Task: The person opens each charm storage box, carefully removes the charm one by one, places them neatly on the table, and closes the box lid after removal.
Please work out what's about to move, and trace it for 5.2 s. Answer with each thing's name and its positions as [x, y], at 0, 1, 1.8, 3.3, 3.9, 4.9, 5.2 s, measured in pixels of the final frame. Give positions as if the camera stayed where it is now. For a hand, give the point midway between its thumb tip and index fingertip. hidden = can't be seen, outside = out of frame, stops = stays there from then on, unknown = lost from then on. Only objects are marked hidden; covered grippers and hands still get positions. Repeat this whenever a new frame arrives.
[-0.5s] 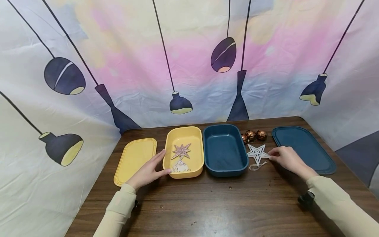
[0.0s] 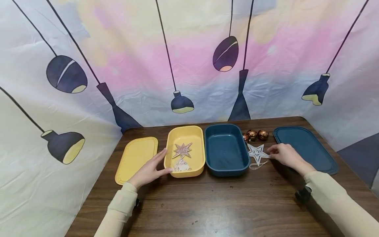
right hand: [264, 153] [208, 115] [182, 128] [186, 149] [186, 155] [184, 148] [184, 145]

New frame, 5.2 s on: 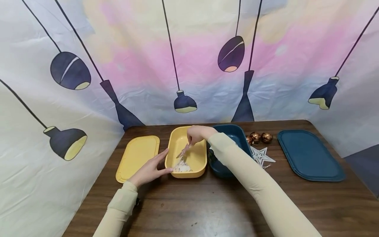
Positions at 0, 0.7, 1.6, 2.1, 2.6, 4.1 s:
pink glitter star charm: [184, 151] [198, 139] [244, 128] [264, 137] [272, 155] [271, 159]
right hand: [187, 146] [199, 134] [248, 124] [269, 135] [277, 153] [275, 147]

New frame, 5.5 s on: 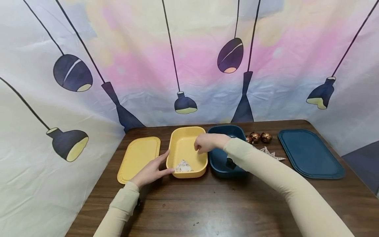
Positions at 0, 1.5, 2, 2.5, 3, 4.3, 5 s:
white patterned heart charm: [184, 167] [179, 169] [180, 166] [180, 166] [179, 162] [230, 132] [265, 131]
right hand: [193, 153] [182, 172] [186, 169] [187, 169] [181, 163] [226, 127] [263, 126]

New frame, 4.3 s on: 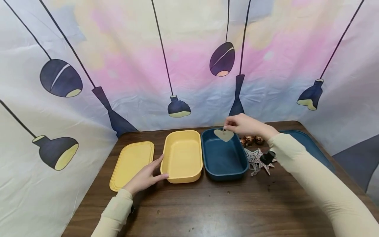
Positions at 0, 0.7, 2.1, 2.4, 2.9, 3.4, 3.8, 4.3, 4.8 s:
white patterned heart charm: [224, 135] [258, 133] [263, 149] stops
right hand: [220, 129] [256, 128] [259, 151] [255, 148] [237, 140] [190, 155] [166, 172] [145, 193] [144, 193]

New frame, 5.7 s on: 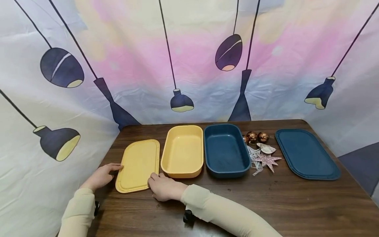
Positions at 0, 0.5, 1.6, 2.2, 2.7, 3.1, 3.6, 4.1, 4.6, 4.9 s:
yellow box lid: [139, 165] [140, 168] [123, 156] [132, 143] [140, 138] [149, 139] [162, 133] [181, 140] [182, 147] [185, 149]
left hand: [112, 172] [117, 174] [99, 152] [107, 144] [115, 142] [123, 143] [135, 133] [155, 132] [160, 139] [165, 143]
right hand: [147, 192] [148, 190] [137, 167] [152, 146] [164, 143] [172, 143] [184, 141] [197, 134] [194, 142] [197, 142]

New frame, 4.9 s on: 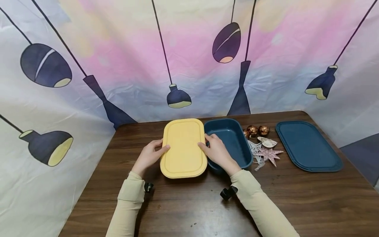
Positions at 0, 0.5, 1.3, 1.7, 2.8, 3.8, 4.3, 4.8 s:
yellow box lid: [184, 147] [183, 149] [183, 149] [182, 148] [177, 149] [176, 149] [176, 151] [175, 148]
left hand: [162, 142] [161, 143] [161, 146] [161, 145] [156, 146] stops
right hand: [196, 139] [197, 141] [195, 141] [194, 140] [190, 143] [187, 147] [187, 151] [186, 147]

